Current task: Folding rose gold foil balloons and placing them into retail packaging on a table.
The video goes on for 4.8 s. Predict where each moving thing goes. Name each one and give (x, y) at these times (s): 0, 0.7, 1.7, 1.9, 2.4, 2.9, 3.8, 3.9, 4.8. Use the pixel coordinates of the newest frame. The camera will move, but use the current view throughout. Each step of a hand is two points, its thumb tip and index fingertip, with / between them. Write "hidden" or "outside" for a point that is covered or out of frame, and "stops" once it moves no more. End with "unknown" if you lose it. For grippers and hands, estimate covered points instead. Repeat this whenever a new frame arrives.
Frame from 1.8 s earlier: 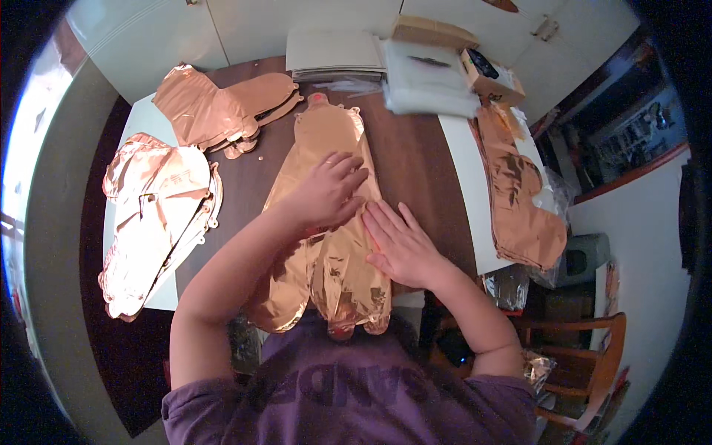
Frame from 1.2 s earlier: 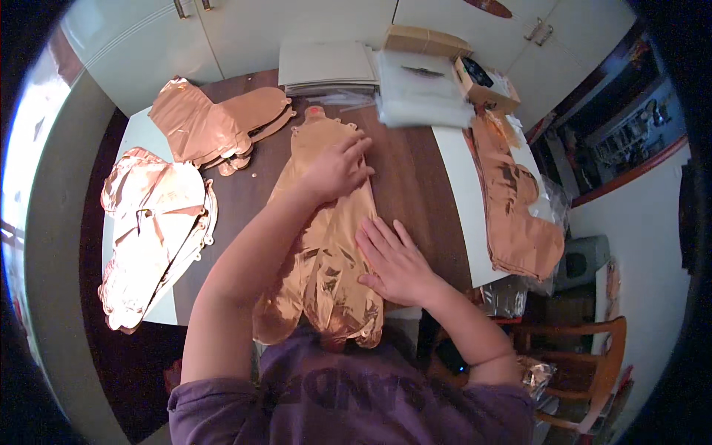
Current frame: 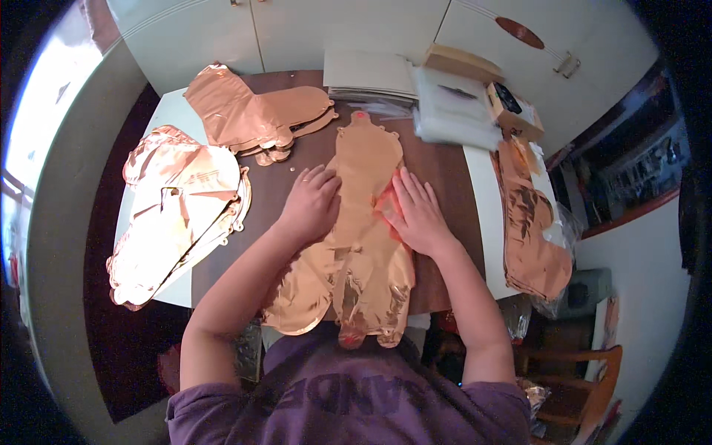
left hand: (337, 196)/(339, 182) (336, 206)/(339, 185) (332, 158)/(339, 149) (331, 156)/(338, 146) (337, 158)/(343, 143) (321, 242)/(328, 229) (338, 262)/(341, 233) (339, 262)/(340, 233) (408, 195)/(406, 173)
right hand: (386, 212)/(397, 176) (372, 169)/(361, 150) (409, 151)/(404, 150) (412, 151)/(407, 148) (407, 151)/(404, 147) (384, 220)/(390, 189) (385, 257)/(397, 217) (385, 259)/(396, 218) (377, 272)/(389, 229)

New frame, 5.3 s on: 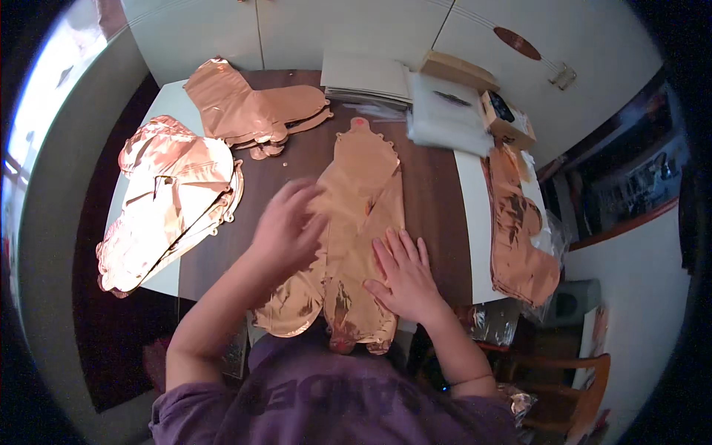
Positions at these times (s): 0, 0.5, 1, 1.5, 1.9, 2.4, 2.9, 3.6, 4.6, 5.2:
stacked set of rose gold foil letter balloons: (350, 234) (335, 238) (368, 230) (372, 229) (372, 228) (372, 230) (372, 229) (373, 229) stops
left hand: (322, 219)/(316, 194) (296, 320)/(301, 318) (343, 261)/(343, 226) (366, 264)/(355, 213) (370, 265)/(359, 215) (372, 264)/(362, 217) (373, 263)/(366, 216) (376, 264)/(371, 214) (372, 262)/(365, 212) (373, 259)/(370, 210)
right hand: (366, 282)/(377, 240) (362, 240)/(357, 207) (375, 203)/(368, 193) (347, 156)/(331, 147) (338, 148)/(346, 131) (341, 150)/(359, 122) (342, 140)/(385, 114) (347, 143)/(380, 117) (383, 225)/(395, 189) (356, 158)/(347, 151)

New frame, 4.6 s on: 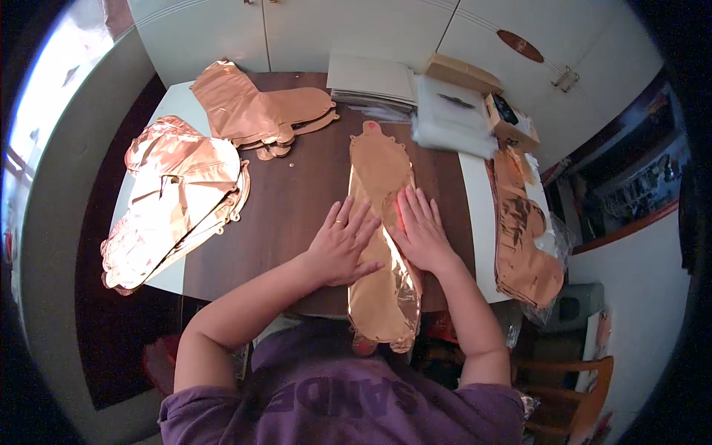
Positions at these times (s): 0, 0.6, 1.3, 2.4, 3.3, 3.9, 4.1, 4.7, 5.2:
stacked set of rose gold foil letter balloons: (383, 234) (387, 232) (387, 233) (391, 237) (394, 233) (389, 236) (393, 236) (379, 235) (369, 230)
left hand: (380, 263)/(374, 213) (382, 259)/(379, 211) (384, 259)/(378, 211) (383, 254)/(373, 205) (390, 217)/(378, 171) (385, 258)/(371, 207) (391, 257)/(378, 206) (382, 257)/(365, 207) (371, 253)/(356, 204)
right hand: (392, 227)/(404, 191) (366, 161)/(357, 154) (377, 164)/(369, 147) (356, 310)/(356, 289) (350, 326)/(358, 294) (396, 261)/(410, 219) unknown

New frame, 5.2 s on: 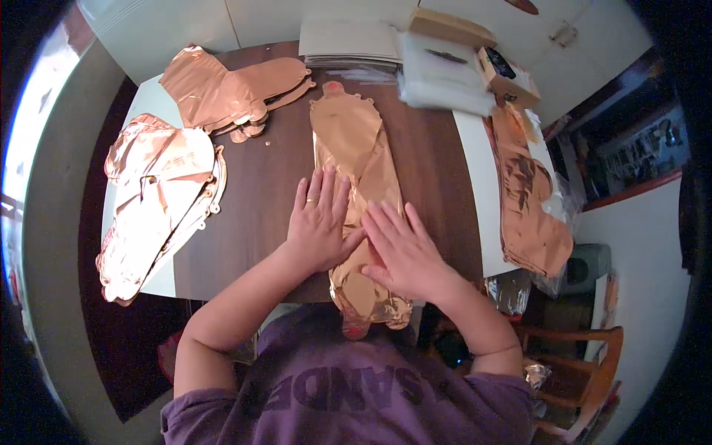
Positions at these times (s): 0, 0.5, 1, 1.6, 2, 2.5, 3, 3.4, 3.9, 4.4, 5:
stacked set of rose gold foil letter balloons: (359, 205) (361, 202) (359, 204) (358, 201) (359, 197) (361, 190) (360, 192) (360, 193) (362, 213) (362, 225) (366, 251)
printed FALL packaging card: (349, 38) (349, 38) (349, 38) (349, 38) (349, 38) (349, 38) (349, 39) outside (351, 186) (358, 191) (359, 224)
left hand: (364, 229)/(343, 177) (364, 223)/(342, 172) (389, 190)/(390, 159) (359, 213)/(344, 167) (361, 231)/(341, 178) (367, 238)/(360, 189) unknown
right hand: (365, 267)/(371, 211) (367, 274)/(373, 223) (363, 272)/(371, 223) (364, 274)/(372, 222) (373, 268)/(372, 221) (351, 63)/(358, 45) (310, 51)/(322, 54) (399, 3)/(405, 9) (425, 226)/(428, 215) (397, 282)/(392, 266) (401, 296)/(402, 290)

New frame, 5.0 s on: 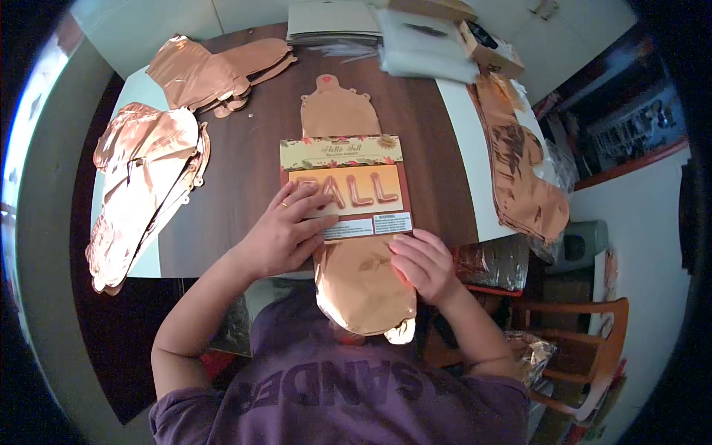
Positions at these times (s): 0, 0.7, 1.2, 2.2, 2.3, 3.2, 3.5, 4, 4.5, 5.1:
stacked set of rose gold foil letter balloons: (354, 217) (347, 192) (345, 195) (344, 233) (344, 233) (335, 191) (327, 187) (328, 185) (347, 196) (343, 163)
printed FALL packaging card: (345, 188) (335, 189) (328, 197) (340, 208) (339, 207) (334, 194) (330, 195) (331, 193) (353, 186) (347, 237)
left hand: (316, 239)/(333, 219) (332, 240)/(311, 178) (306, 237)/(293, 189) (308, 276)/(311, 259) (307, 277)/(310, 258) (338, 276)/(341, 216) (336, 279)/(335, 217) (336, 281)/(336, 219) (322, 270)/(342, 233) (337, 300)/(349, 269)
right hand: (395, 264)/(395, 257) (380, 216)/(401, 178) (384, 242)/(394, 211) (389, 268)/(385, 259) (390, 268)/(385, 259) (376, 233)/(388, 196) (350, 235)/(353, 187) (354, 174)/(363, 131) (400, 145)/(398, 146) (387, 192)/(393, 191)

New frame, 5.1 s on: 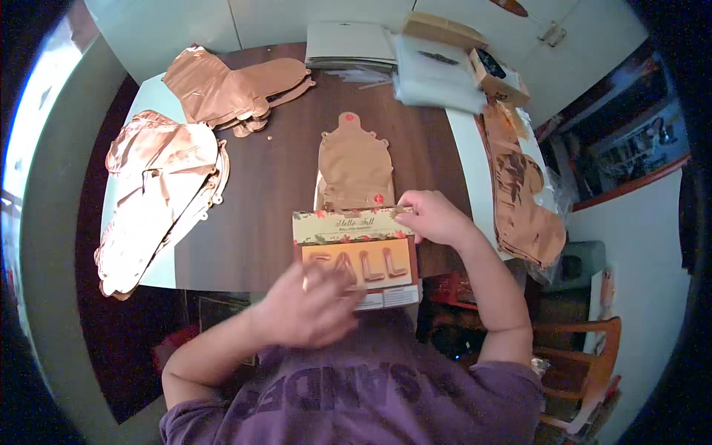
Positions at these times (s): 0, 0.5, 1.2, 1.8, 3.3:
stacked set of rose gold foil letter balloons: (355, 189) (363, 181) (357, 222) (363, 252) (360, 236)
printed FALL packaging card: (356, 258) (359, 249) (350, 237) (358, 271) (362, 246)
left hand: (347, 318)/(360, 291) (343, 260)/(357, 231) (312, 234)/(317, 211) (346, 284)/(342, 228) (325, 271)/(329, 244)
right hand: (396, 219)/(400, 217) (386, 167)/(389, 162) (390, 238)/(379, 220) (375, 297)/(371, 266) (360, 286)/(366, 240)

